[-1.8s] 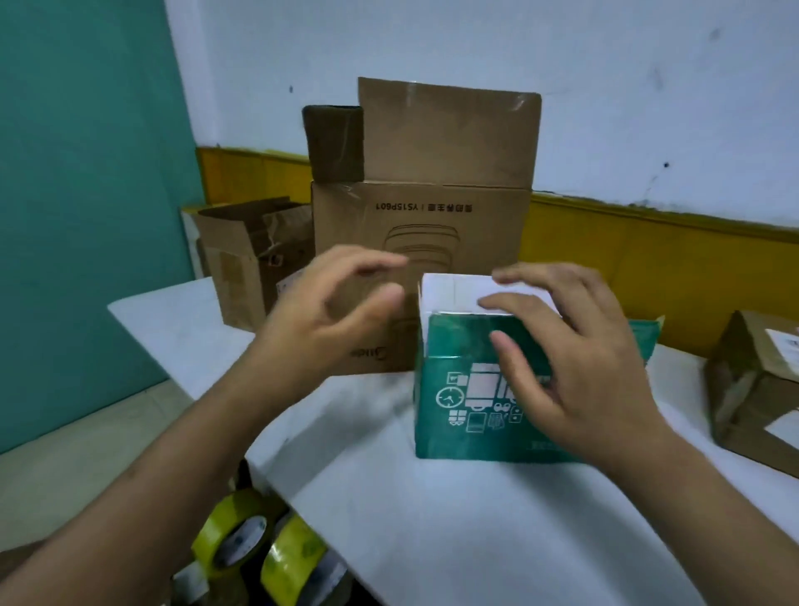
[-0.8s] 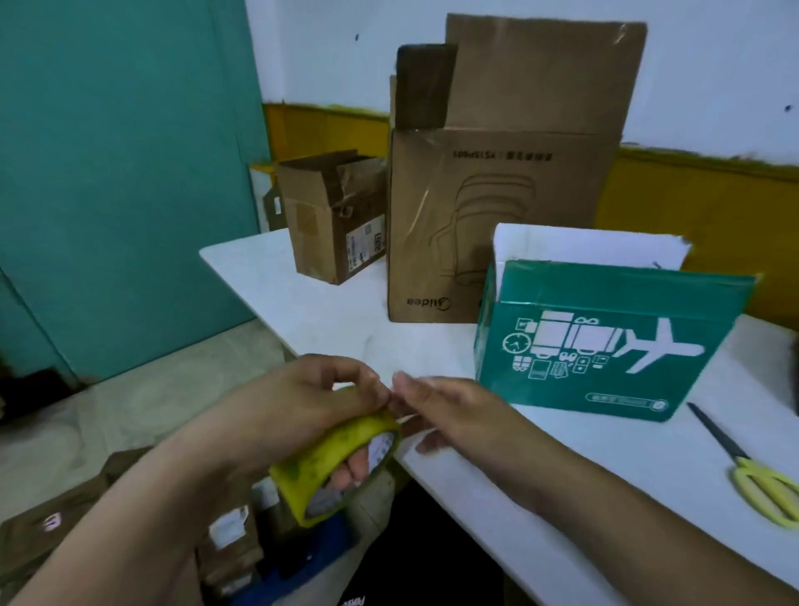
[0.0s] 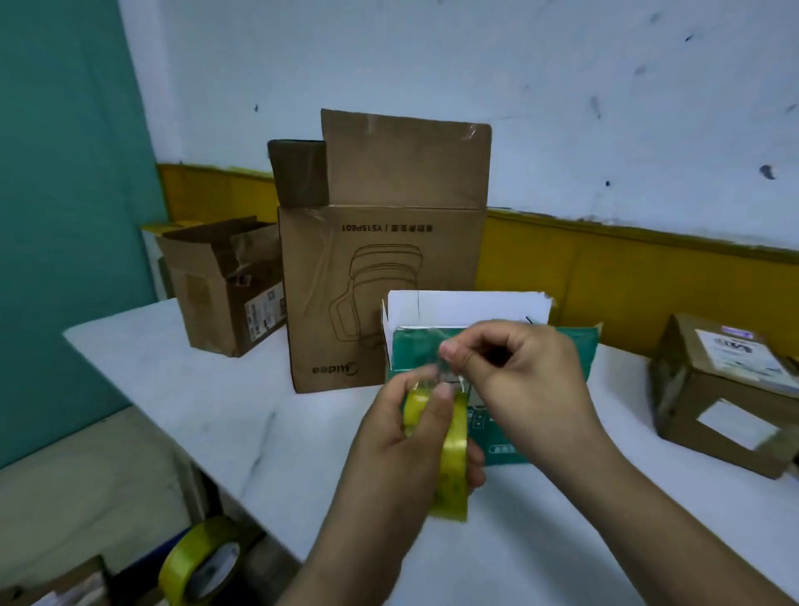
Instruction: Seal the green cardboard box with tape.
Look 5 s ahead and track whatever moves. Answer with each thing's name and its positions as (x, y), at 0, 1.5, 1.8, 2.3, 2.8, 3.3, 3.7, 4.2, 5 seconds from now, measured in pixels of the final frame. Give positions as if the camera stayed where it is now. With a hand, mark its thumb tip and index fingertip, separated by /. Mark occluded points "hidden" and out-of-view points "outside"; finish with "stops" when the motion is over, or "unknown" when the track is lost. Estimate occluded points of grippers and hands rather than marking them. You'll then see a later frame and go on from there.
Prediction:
green cardboard box: (499, 381) (487, 397) (484, 396) (481, 404) (481, 407) (487, 401) (473, 377) stops
yellowish roll of clear tape: (439, 450) (443, 491) (439, 496) (438, 503) (440, 506) (441, 472) (437, 458) stops
yellow-handled scissors: (621, 500) (621, 500) (621, 500) (621, 500) (621, 500) (621, 500) (632, 499) (649, 526) (522, 402)
left hand: (460, 386)/(468, 370) (442, 430)/(436, 397) (437, 434)/(435, 399) (440, 436)/(433, 403) (438, 440)/(427, 403) (446, 411)/(444, 402) (445, 405)/(446, 392) (439, 405)/(446, 393) (445, 411)/(450, 399)
right hand: (441, 345)/(445, 359) (424, 319)/(434, 336) (419, 311)/(451, 318) (419, 319)/(409, 277) (404, 345)/(405, 338) (408, 331)/(423, 329) (629, 500)/(673, 514) (645, 530)/(681, 541) (514, 414)/(537, 448)

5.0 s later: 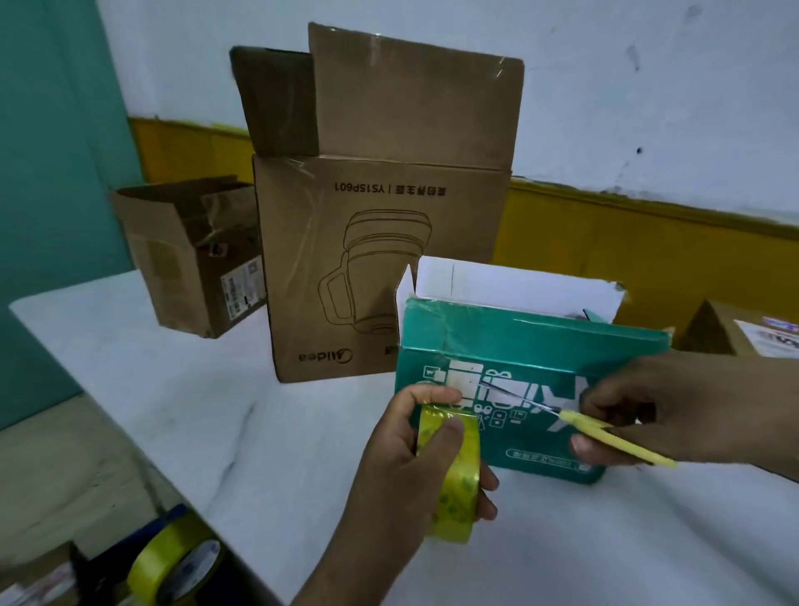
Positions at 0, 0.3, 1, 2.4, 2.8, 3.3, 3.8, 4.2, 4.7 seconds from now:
green cardboard box: (514, 381) (514, 381) (514, 381) (514, 381) (514, 381) (514, 381) (514, 381) (514, 381) (569, 375)
yellowish roll of clear tape: (449, 472) (438, 469) (430, 473) outside outside outside outside outside outside
yellow-handled scissors: (568, 416) (508, 403) (506, 387) (645, 532) (616, 519) stops
left hand: (460, 416)/(466, 402) (447, 416)/(453, 405) (441, 417)/(451, 407) (499, 508)/(523, 495) (373, 555)/(393, 544) (289, 600)/outside (296, 602)/(287, 585) (384, 336)/(356, 284) (519, 337)/(493, 324)
right hand: (576, 445)/(580, 471) (510, 429)/(509, 452) (529, 409)/(507, 424) (623, 507)/(635, 489) (344, 498)/(368, 514) (309, 523)/(329, 532) (314, 509)/(332, 461) (401, 301)/(413, 255) (500, 332)/(515, 319)

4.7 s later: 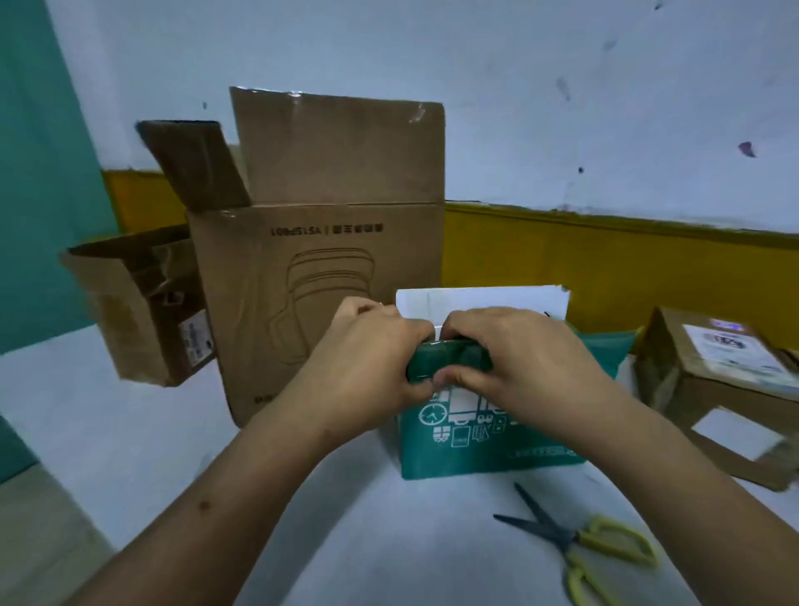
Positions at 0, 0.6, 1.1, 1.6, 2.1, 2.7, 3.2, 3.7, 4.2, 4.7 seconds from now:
green cardboard box: (496, 400) (508, 381) (499, 381) (504, 374) stops
yellowish roll of clear tape: outside outside outside outside outside outside (472, 464) (452, 439) (449, 444) (445, 446)
left hand: (451, 365)/(425, 354) (462, 389)/(445, 372) (462, 360)/(456, 352) outside outside (309, 485)/(325, 517) (486, 380)/(492, 389) (471, 373)/(487, 395) (464, 384)/(492, 389) (458, 385)/(465, 368)
right hand: (428, 363)/(443, 348) (458, 386)/(453, 364) (456, 371)/(459, 353) (322, 503)/(309, 460) (259, 570)/(238, 578) (324, 453)/(311, 464) (449, 317)/(439, 313) (445, 322)/(439, 328) (432, 332)/(430, 337) (422, 328)/(428, 318)

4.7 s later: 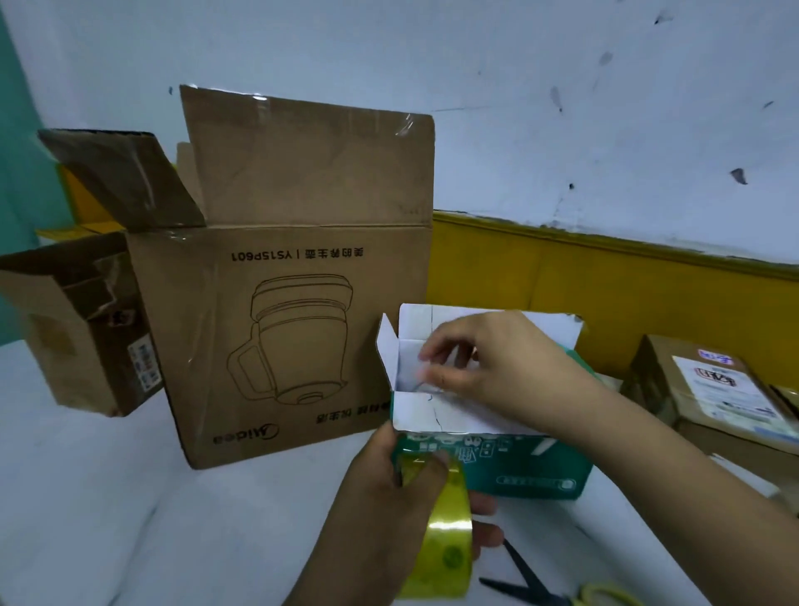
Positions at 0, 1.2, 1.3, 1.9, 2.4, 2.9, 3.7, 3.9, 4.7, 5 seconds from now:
yellowish roll of clear tape: (434, 525) (441, 485) (444, 492) (448, 504) (452, 500) (454, 502) (457, 518) (457, 520) (449, 539) (461, 549)
yellow-handled scissors: (556, 596) (556, 596) (556, 596) outside (599, 599) (593, 508) (520, 464) (517, 466) (518, 488) (544, 520)
left hand: (450, 443)/(457, 422) (462, 429)/(456, 402) (466, 435)/(461, 405) (468, 457)/(467, 418) (473, 459)/(469, 420) (478, 458)/(467, 421) (477, 467)/(470, 447) (474, 467)/(470, 444) (472, 477)/(467, 465) (488, 494)/(481, 472)
right hand: (409, 373)/(416, 357) (459, 397)/(449, 370) (547, 444)/(543, 460) outside unknown

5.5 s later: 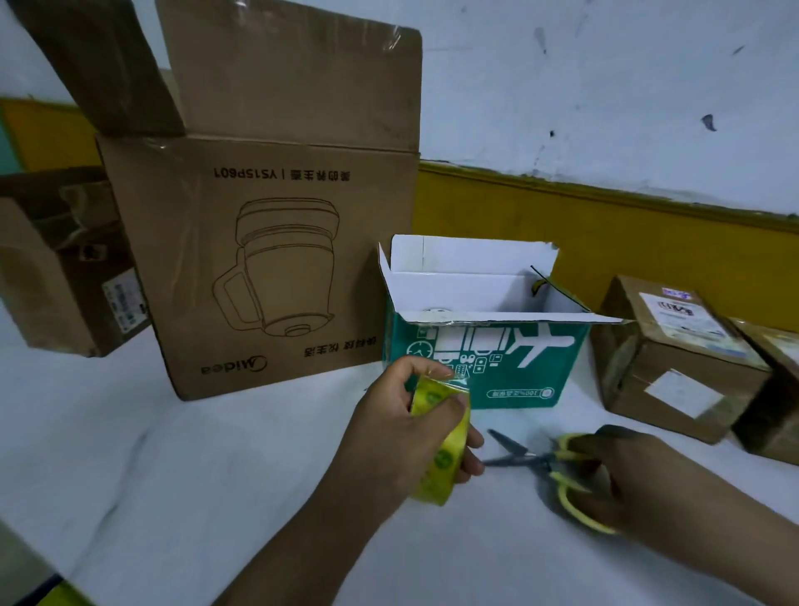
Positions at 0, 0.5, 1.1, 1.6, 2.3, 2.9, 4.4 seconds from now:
green cardboard box: (482, 327) (482, 327) (479, 332) (461, 342) (461, 342) (461, 342) (498, 350)
yellowish roll of clear tape: (438, 440) (419, 433) (416, 431) (266, 498) outside outside outside
yellow-handled scissors: (552, 462) (531, 479) stops
left hand: (460, 393)/(458, 376) (438, 381)/(435, 366) (435, 380)/(432, 366) (276, 442)/(290, 409) outside (86, 538)/(60, 562) (422, 296)/(439, 270)
right hand: (547, 483)/(564, 466) (541, 392)/(579, 405) (446, 325)/(427, 302) (226, 401)/(265, 400) (121, 563)/(185, 550) (162, 492)/(197, 477) (554, 300)/(592, 222)

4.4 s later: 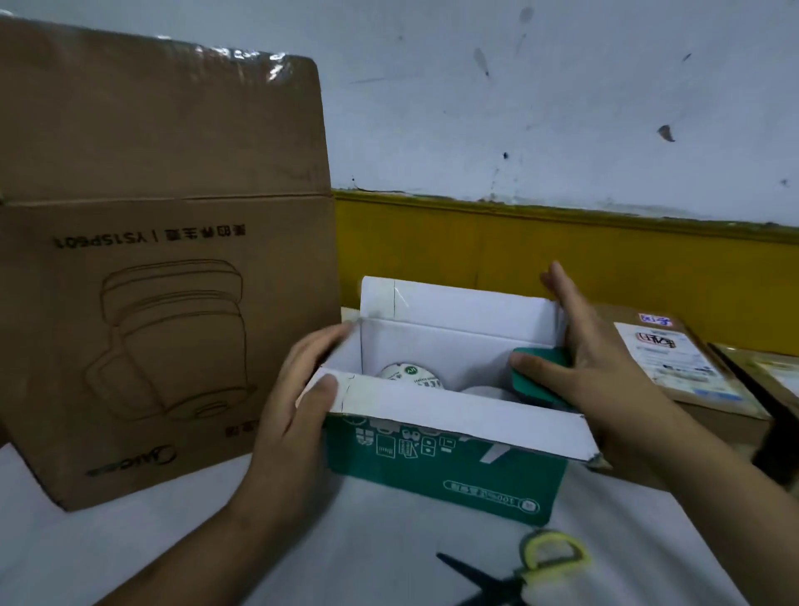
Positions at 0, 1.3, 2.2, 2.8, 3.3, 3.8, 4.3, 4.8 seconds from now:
green cardboard box: (452, 412) (442, 426) (441, 431) (429, 417) (429, 417) (429, 417) (429, 417) (437, 420)
yellowish roll of clear tape: outside outside outside outside outside outside (459, 302) (570, 241)
left hand: (343, 364)/(364, 329) (362, 344)/(390, 316) (368, 335)/(388, 325) outside outside outside (560, 220)/(552, 256) (493, 333)/(483, 250)
right hand: (506, 353)/(543, 255) (502, 345)/(471, 329) (491, 335)/(473, 341) (143, 480)/(179, 381) outside outside (557, 200)/(554, 202) (586, 114)/(587, 128)

